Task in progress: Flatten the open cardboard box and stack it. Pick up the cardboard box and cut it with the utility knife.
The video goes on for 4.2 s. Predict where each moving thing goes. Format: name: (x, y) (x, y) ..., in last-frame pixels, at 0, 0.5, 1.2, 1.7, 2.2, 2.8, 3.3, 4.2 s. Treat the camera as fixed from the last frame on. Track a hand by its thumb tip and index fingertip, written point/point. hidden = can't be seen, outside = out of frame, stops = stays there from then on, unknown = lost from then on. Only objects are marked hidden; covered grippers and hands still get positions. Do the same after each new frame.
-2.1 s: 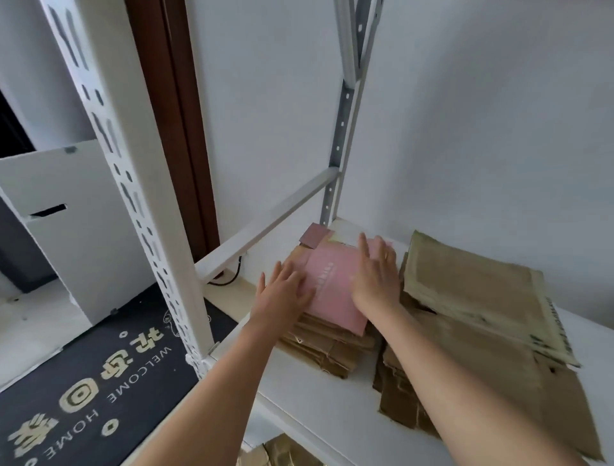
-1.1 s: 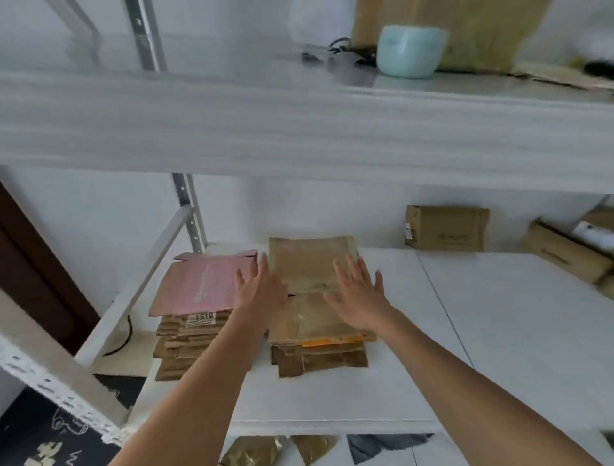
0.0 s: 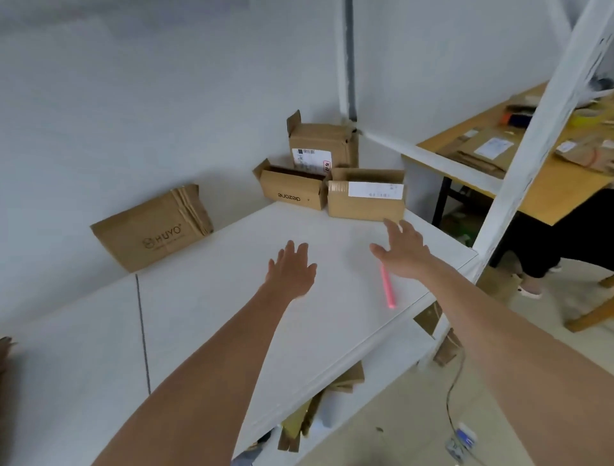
small cardboard box with long white label: (366, 195) (366, 195) (319, 249) (280, 338) (275, 345) stops
pink utility knife: (388, 285) (388, 285) (388, 285) (388, 285) (382, 256) (289, 274) (261, 305) (269, 319)
left hand: (312, 261)/(302, 243) (338, 222)/(323, 196) (271, 269)/(260, 265) (259, 323)/(212, 325) (258, 344)/(206, 343) (258, 341)/(215, 346) (253, 343)/(219, 347) (250, 346)/(220, 349)
right hand: (371, 241)/(387, 216) (391, 221)/(404, 198) (356, 231)/(349, 212) (309, 322)/(327, 335) (382, 283)/(365, 265) (269, 274)/(269, 271) (239, 313)/(238, 315) (251, 327)/(252, 328)

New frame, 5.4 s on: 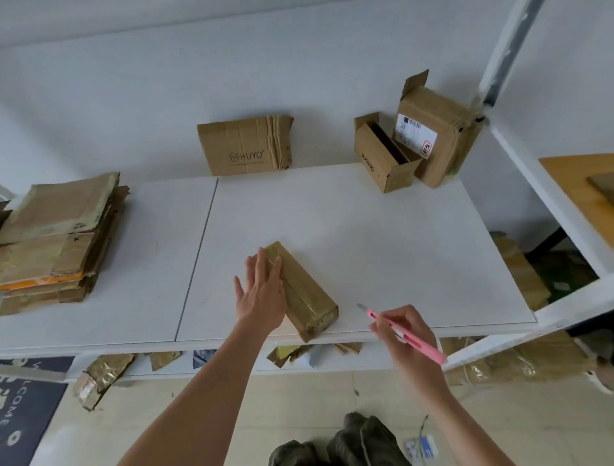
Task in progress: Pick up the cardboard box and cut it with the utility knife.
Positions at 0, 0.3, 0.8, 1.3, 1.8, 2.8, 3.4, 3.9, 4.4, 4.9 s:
small cardboard box with long white label: (296, 291) (294, 292) (278, 280) (278, 282) (277, 286) (280, 278) (295, 282) (296, 263) (300, 281) (300, 283)
pink utility knife: (404, 334) (369, 321) (369, 283) (359, 296) (354, 312) (368, 295) (367, 294) (375, 265) (388, 269) (384, 274)
left hand: (279, 280)/(277, 254) (289, 277)/(275, 253) (291, 295)/(276, 259) (278, 297)/(276, 260) (278, 298)/(276, 261) (294, 281)/(275, 256) (276, 264)/(262, 248) (308, 283)/(283, 246) (330, 288)/(312, 257) (323, 295)/(310, 257)
right hand: (377, 321)/(381, 323) (351, 303)/(351, 302) (349, 267)/(349, 271) (338, 278)/(342, 284) (336, 293)/(342, 300) (351, 280)/(353, 285) (359, 274)/(356, 278) (359, 249)/(356, 256) (372, 252)/(370, 259) (361, 264)/(366, 269)

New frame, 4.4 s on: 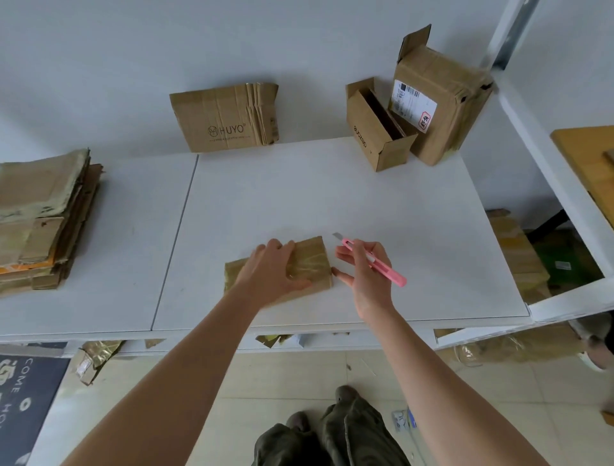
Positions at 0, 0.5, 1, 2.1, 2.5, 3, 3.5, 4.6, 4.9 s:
small cardboard box with long white label: (279, 271) (279, 273) (279, 273) (280, 275) (277, 279) (265, 262) (262, 264) (262, 274) (261, 275)
pink utility knife: (371, 260) (367, 266) (367, 265) (386, 266) stops
left hand: (310, 279)/(293, 244) (302, 286)/(290, 244) (302, 285)/(291, 244) (292, 274)/(282, 242) (279, 287)/(253, 265) (240, 268)/(234, 258) (236, 260)/(233, 254) (227, 285)/(233, 254) (229, 265)/(223, 271)
right hand: (355, 241)/(352, 249) (343, 253)/(348, 260) (341, 254)/(349, 260) (399, 266)/(388, 247) (332, 266)/(329, 245) (282, 262)/(302, 246) (286, 279)/(298, 246) (289, 304)/(305, 252) (288, 303)/(307, 253)

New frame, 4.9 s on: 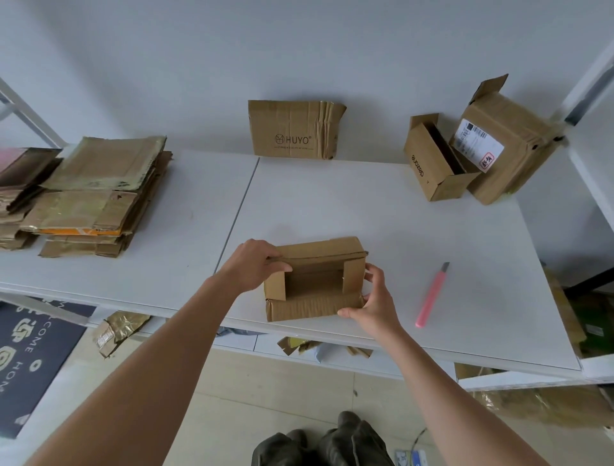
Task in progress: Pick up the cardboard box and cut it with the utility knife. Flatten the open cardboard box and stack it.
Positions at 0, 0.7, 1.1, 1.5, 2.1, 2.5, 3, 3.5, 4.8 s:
small cardboard box with long white label: (315, 279) (318, 271) (318, 270) (303, 281) (305, 241) (318, 267) (327, 266) (327, 264) (305, 285)
left hand: (289, 263)/(280, 268) (292, 251)/(283, 260) (277, 263)/(286, 251) (252, 291)/(267, 271) (250, 260)/(268, 238) (275, 288)/(277, 251) (290, 274)/(293, 271) (289, 269)/(284, 267) (253, 290)/(243, 287)
right hand: (335, 311)/(360, 266) (371, 268)/(362, 232) (377, 268)/(355, 238) (367, 289)/(341, 271) (358, 248)/(354, 228) (372, 287)/(367, 291) (376, 294)/(372, 286) (380, 292)/(373, 267) (322, 299)/(320, 274)

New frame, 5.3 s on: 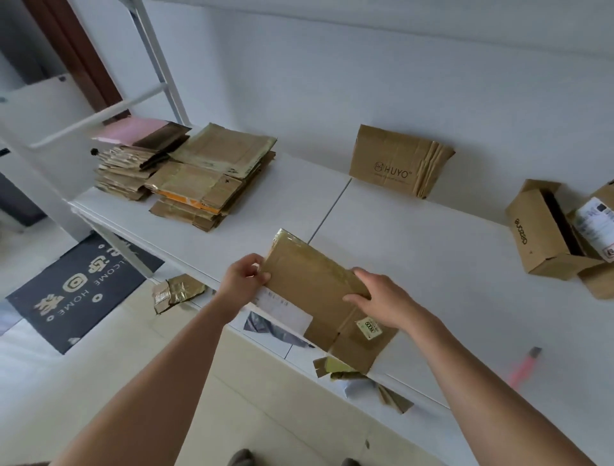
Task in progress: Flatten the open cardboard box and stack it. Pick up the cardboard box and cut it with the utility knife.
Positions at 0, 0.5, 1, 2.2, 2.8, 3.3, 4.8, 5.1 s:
small cardboard box with long white label: (319, 301) (199, 213) (135, 134) (150, 152) (142, 129) stops
HUYO cardboard box: (399, 161) (399, 161) (399, 161) (399, 161) (399, 161) (399, 161) (393, 196) (385, 266)
left hand: (266, 276)/(268, 273) (171, 236)/(176, 228) (97, 150)/(89, 138) (128, 159)/(140, 150) (114, 137)/(135, 121) (251, 202)/(274, 183) (354, 201)/(349, 195) (354, 234)/(355, 227)
right hand: (343, 296)/(345, 273) (210, 219)/(223, 223) (139, 151)/(154, 131) (149, 165)/(165, 149) (139, 151)/(157, 128) (283, 242)/(315, 221) (401, 236)/(422, 233) (434, 293)/(463, 281)

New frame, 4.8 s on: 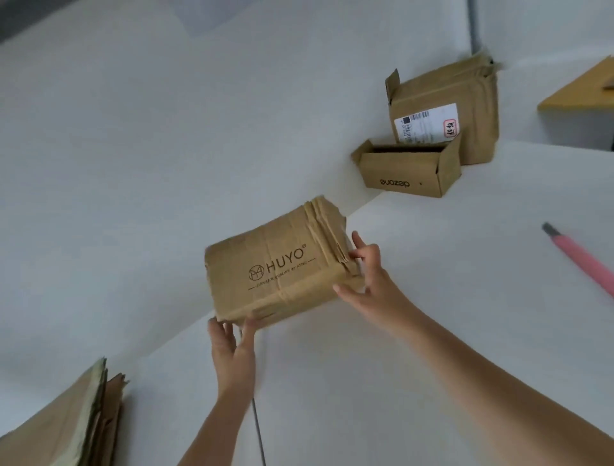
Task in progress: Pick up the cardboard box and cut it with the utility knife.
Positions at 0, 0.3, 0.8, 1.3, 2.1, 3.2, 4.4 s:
pink utility knife: (581, 259) (581, 259) (581, 259) (581, 259) (594, 288) (416, 264) outside
HUYO cardboard box: (283, 264) (375, 336) (503, 396) (481, 361) (499, 347) (505, 351) (488, 354)
left hand: (253, 313)/(241, 315) (285, 349)/(274, 340) (358, 348)/(308, 345) (387, 322)/(301, 344) (403, 320)/(370, 341) (397, 330)/(325, 346) (369, 332)/(328, 347)
right hand: (334, 286)/(346, 259) (458, 285)/(450, 235) (577, 339)/(566, 276) (545, 323)/(565, 276) (601, 256)/(578, 262) (379, 281)/(385, 284) (579, 313)/outside

